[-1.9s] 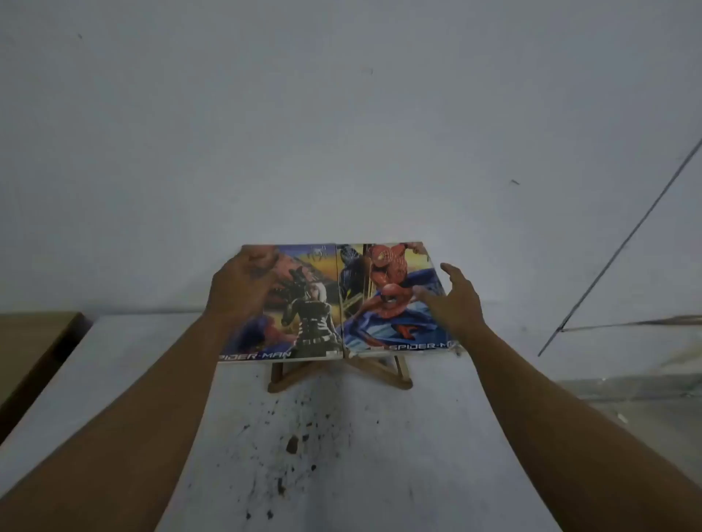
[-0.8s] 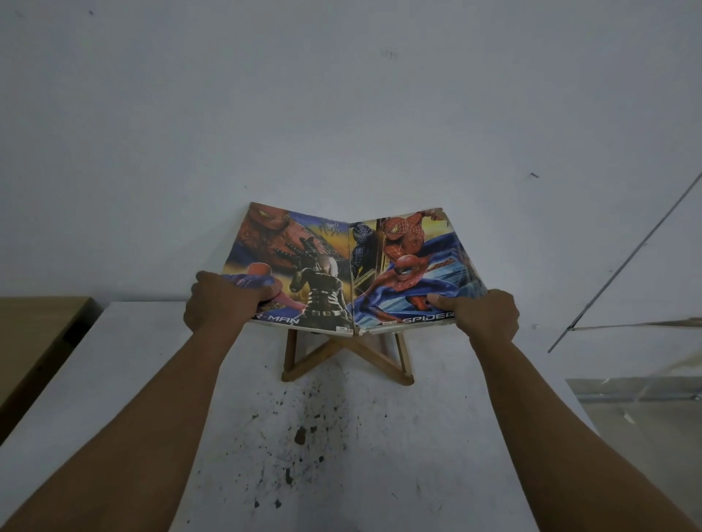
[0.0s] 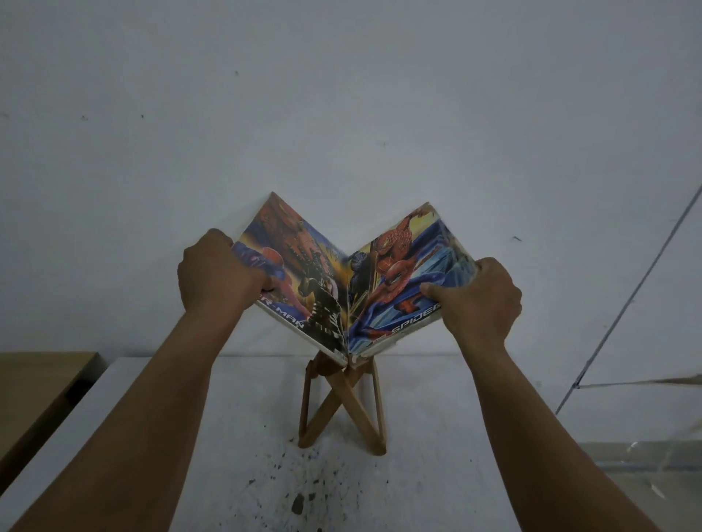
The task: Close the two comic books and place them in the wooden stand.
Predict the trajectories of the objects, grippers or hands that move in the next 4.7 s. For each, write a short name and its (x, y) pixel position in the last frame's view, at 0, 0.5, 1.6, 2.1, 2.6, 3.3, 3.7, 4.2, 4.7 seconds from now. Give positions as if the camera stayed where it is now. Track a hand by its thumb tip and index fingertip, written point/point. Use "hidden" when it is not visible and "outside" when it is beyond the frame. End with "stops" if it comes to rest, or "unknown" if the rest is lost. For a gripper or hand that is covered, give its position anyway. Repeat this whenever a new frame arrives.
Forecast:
folding wooden stand with Spider-Man panels: (347, 309) (349, 301) (347, 301) (347, 303) (345, 304) (341, 318) (336, 325) (317, 331) (313, 331)
left hand: (279, 275)/(235, 257) (331, 291)/(267, 254) (330, 309)/(292, 286) (315, 307)/(271, 284) (305, 303)/(260, 283) (303, 316)/(254, 292) (303, 318)/(255, 292) (288, 317)/(239, 290) (286, 312)/(235, 288)
right hand: (423, 276)/(467, 270) (372, 302)/(409, 265) (376, 313)/(417, 271) (395, 307)/(433, 270) (396, 304)/(435, 265) (418, 335)/(457, 303) (412, 395)/(410, 385) (367, 408)/(373, 410) (332, 344)/(332, 353)

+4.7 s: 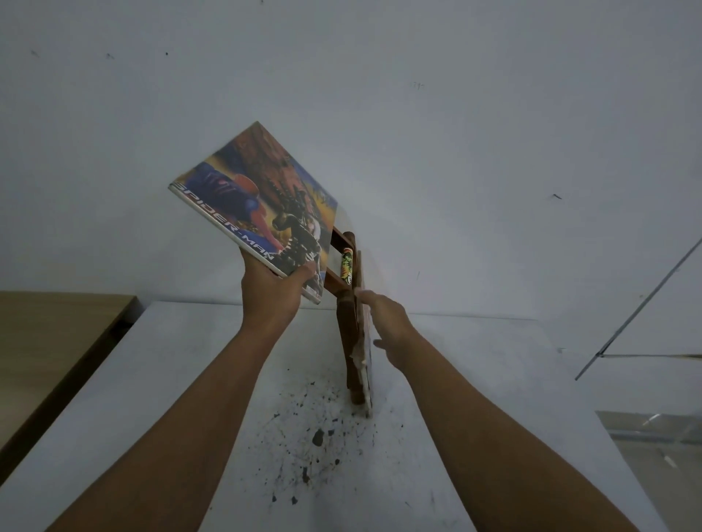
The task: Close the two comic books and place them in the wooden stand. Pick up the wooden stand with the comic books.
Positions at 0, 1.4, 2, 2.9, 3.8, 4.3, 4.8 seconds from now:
folding wooden stand with Spider-Man panels: (338, 276) (347, 326) (359, 325) (350, 308) (360, 292) (361, 294) (356, 291)
left hand: (312, 257)/(263, 231) (318, 363)/(305, 372) (334, 331)/(333, 341) (309, 300)/(270, 263) (307, 280)/(294, 250) (308, 282)/(294, 250) (304, 292)/(285, 258)
right hand: (356, 292)/(355, 301) (357, 301)/(359, 305) (357, 302)/(360, 295) (344, 272)/(366, 277) (389, 209)/(416, 198) (429, 274)/(446, 250) (382, 214)/(402, 174)

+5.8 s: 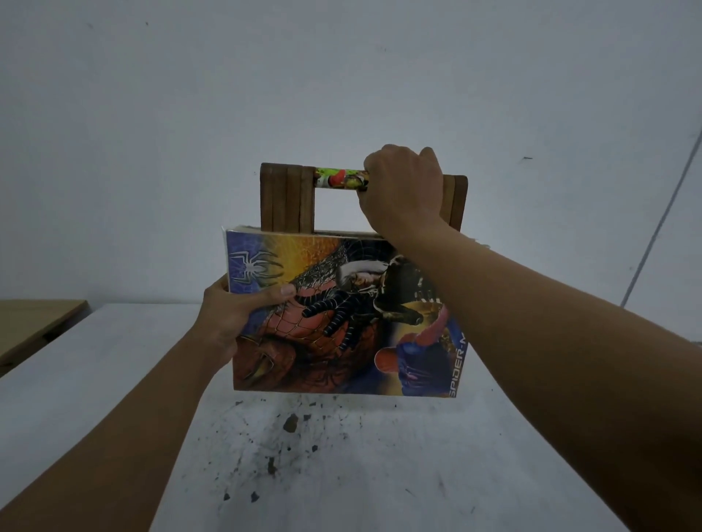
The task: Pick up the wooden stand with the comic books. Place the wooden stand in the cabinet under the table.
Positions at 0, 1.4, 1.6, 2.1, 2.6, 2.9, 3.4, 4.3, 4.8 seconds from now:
folding wooden stand with Spider-Man panels: (351, 298) outside outside outside outside outside outside outside outside
left hand: (294, 296)/(282, 269) outside outside outside outside outside outside outside outside
right hand: (371, 174)/(375, 184) outside outside outside outside outside outside outside outside

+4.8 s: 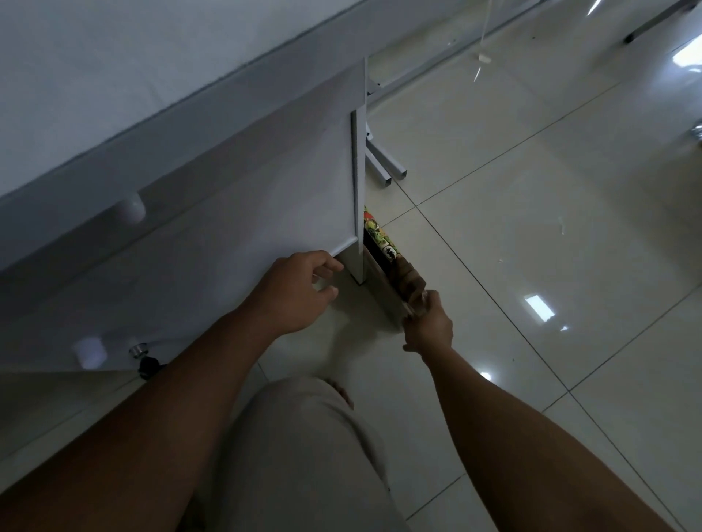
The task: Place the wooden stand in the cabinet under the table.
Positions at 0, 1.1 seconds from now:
folding wooden stand with Spider-Man panels: (389, 272) (372, 237)
left hand: (335, 290)/(340, 267) (336, 275)/(342, 252)
right hand: (410, 323)/(417, 297) (364, 271)/(381, 243)

